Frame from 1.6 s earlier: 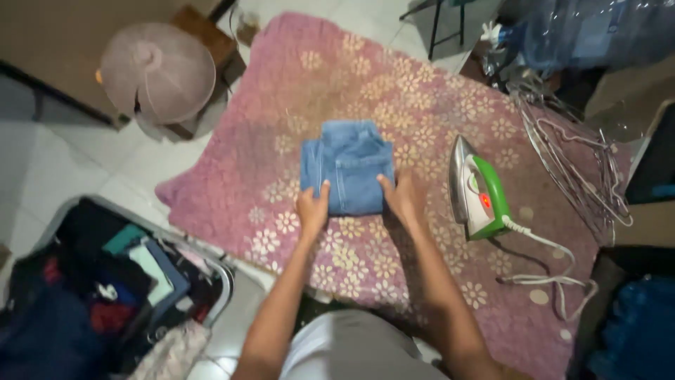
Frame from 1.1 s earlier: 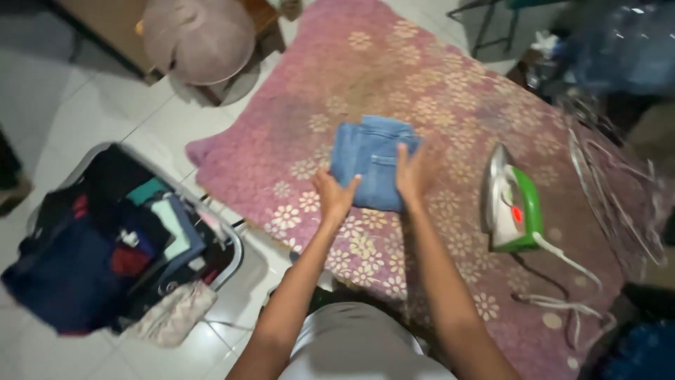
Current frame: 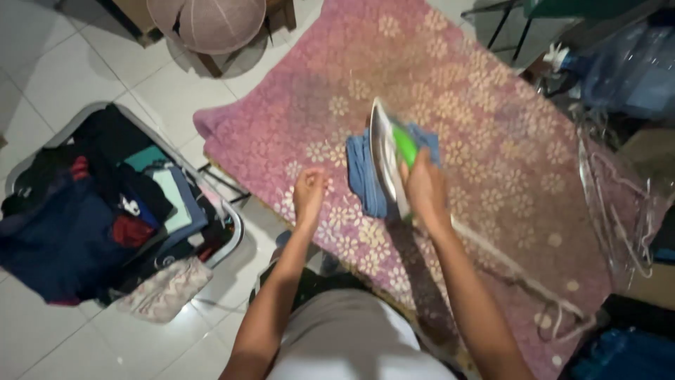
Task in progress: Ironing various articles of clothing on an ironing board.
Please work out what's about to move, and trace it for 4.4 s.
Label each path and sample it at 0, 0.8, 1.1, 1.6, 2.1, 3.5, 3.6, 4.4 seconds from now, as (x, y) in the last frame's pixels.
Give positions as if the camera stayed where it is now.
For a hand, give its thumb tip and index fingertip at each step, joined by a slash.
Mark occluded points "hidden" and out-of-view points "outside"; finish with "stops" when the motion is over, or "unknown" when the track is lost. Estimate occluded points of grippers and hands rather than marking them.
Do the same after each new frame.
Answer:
folded blue denim jeans: (388, 171) (388, 171) (388, 171) (389, 172) (267, 161) (69, 137) (62, 139) (105, 142)
green and white clothes iron: (397, 158) (376, 180) (427, 179) (487, 195) (446, 191) stops
pale blue shorts with red motif: hidden hidden hidden hidden hidden (100, 180) (98, 182) (48, 188)
left hand: (323, 175)/(323, 173) (305, 174)/(295, 165) (340, 181)/(327, 175) (390, 174)/(366, 160) (276, 165)/(266, 153) (107, 185)/(108, 188) (106, 185)/(113, 188) (44, 194)/(36, 186)
right hand: (402, 162)/(420, 158) (365, 192)/(386, 176) (429, 186)/(446, 182) (497, 187)/(507, 203) (346, 162)/(346, 149) (123, 140)/(140, 133) (115, 142)/(131, 134) (140, 143)/(146, 128)

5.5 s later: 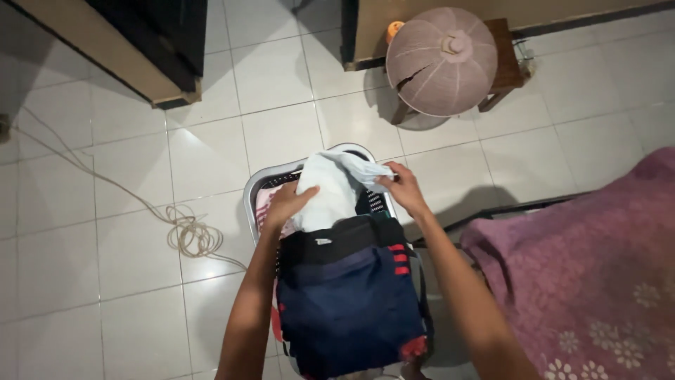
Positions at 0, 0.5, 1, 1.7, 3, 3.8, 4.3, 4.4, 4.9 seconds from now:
pale blue shorts with red motif: (332, 188) (532, 244) outside outside (643, 342) (629, 336) (630, 334) (628, 336) (630, 328)
left hand: (318, 189)/(314, 186) (513, 230)/(520, 208) outside (557, 291)/(548, 271) (554, 327)/(547, 319) (546, 304)/(536, 304) (535, 321)/(527, 300) (532, 322)/(524, 301) (530, 317)/(528, 299)
right hand: (374, 180)/(376, 172) (579, 273)/(577, 264) outside outside outside (626, 378)/outside outside outside outside

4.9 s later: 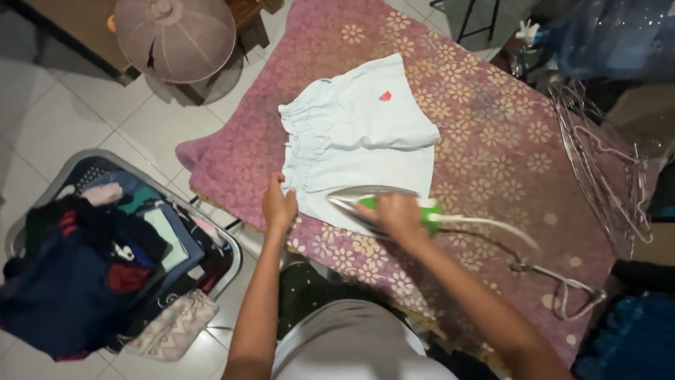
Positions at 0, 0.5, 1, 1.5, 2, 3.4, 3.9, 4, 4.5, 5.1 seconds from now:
green and white clothes iron: (385, 210) (369, 196) (431, 194) (411, 184) (491, 190) (419, 156) (388, 151) (383, 159) (399, 166) (400, 144)
pale blue shorts with red motif: (362, 146) (368, 159) (361, 153) (357, 154) (364, 152) (340, 192) stops
left hand: (293, 189)/(283, 177) (293, 174)/(293, 174) (290, 165)/(286, 169) (286, 163)/(282, 168) (299, 172)/(288, 153) (306, 134)/(294, 131) stops
right hand: (357, 208)/(383, 206) (343, 191)/(369, 192) (400, 187)/(428, 190) (384, 170)/(405, 176) (395, 225)/(408, 193) (401, 140)/(422, 140) (364, 139)/(386, 141) (355, 152)/(377, 149) (372, 151)/(395, 147) (366, 133)/(388, 134)

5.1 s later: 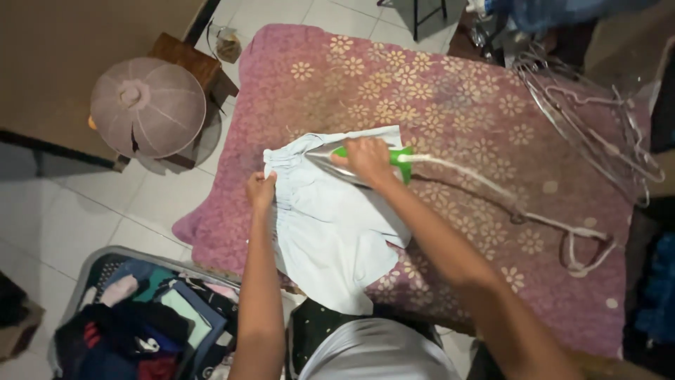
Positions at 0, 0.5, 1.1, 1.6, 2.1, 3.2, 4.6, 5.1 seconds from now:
green and white clothes iron: (359, 161) (371, 207) (485, 176) (489, 172) (457, 148) (371, 221) (387, 200) (441, 172)
pale blue shorts with red motif: (333, 214) (331, 212) (336, 220) (317, 90) (341, 158) (339, 173) (338, 171) (341, 176)
left hand: (274, 171)/(269, 176) (276, 174)/(273, 180) (279, 185)/(280, 183) (219, 100)/(211, 82) (289, 221)/(288, 217) (302, 219)/(293, 224) (296, 218)/(286, 221) (296, 221)/(288, 227)
right hand: (331, 157)/(352, 150) (327, 208)/(346, 205) (429, 138)/(437, 126) (411, 33)/(409, 27) (447, 147)/(461, 128) (356, 211)/(376, 199) (370, 194)/(392, 181) (433, 149)/(457, 149)

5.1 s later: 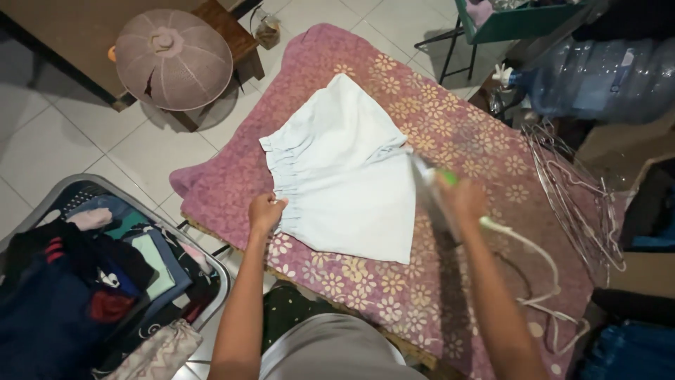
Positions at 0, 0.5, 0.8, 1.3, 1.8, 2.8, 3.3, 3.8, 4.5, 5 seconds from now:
green and white clothes iron: (441, 193) (465, 199) (465, 199) (465, 199) (465, 199) (355, 198) (363, 185) (386, 181) (374, 209) (360, 194)
pale blue shorts with red motif: (343, 174) (348, 153) (338, 195) (341, 208) (352, 188) (344, 185) (345, 190) (342, 187) stops
left hand: (286, 201)/(276, 204) (269, 164)/(276, 148) (253, 226)/(262, 215) (287, 183)/(278, 176) (292, 170)/(282, 155) (283, 156)/(273, 156) (282, 158)/(277, 159) (281, 158)/(275, 157) stops
right hand: (436, 176)/(457, 184) (419, 138)/(416, 131) (399, 260)/(397, 250) (383, 182)/(391, 165) (365, 226)/(381, 202) (345, 194)/(359, 180) (353, 186)/(367, 174) (386, 169)/(410, 165) (369, 201)/(391, 197) (350, 193)/(367, 183)

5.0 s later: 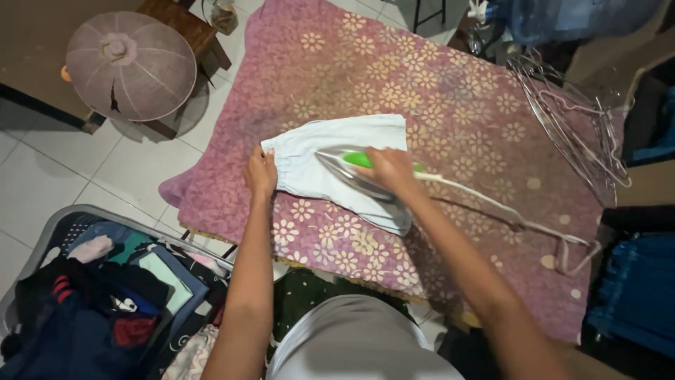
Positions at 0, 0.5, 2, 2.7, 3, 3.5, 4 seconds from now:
green and white clothes iron: (365, 170) (369, 174) (442, 167) (471, 173) stops
pale blue shorts with red motif: (341, 164) (339, 162) (346, 169) (356, 177) (361, 180) (358, 181) (393, 57)
left hand: (272, 150)/(265, 156) (271, 147)/(265, 153) (272, 153)/(265, 159) (340, 173)/(334, 171) (348, 173)/(340, 144) (340, 150)/(343, 129) (352, 77)/(338, 71)
right hand: (353, 170)/(367, 156) (356, 169)/(374, 160) (439, 154)/(461, 153) (397, 154)/(366, 149) (380, 165)/(396, 148) (341, 220)/(342, 211) (416, 108)/(423, 96)

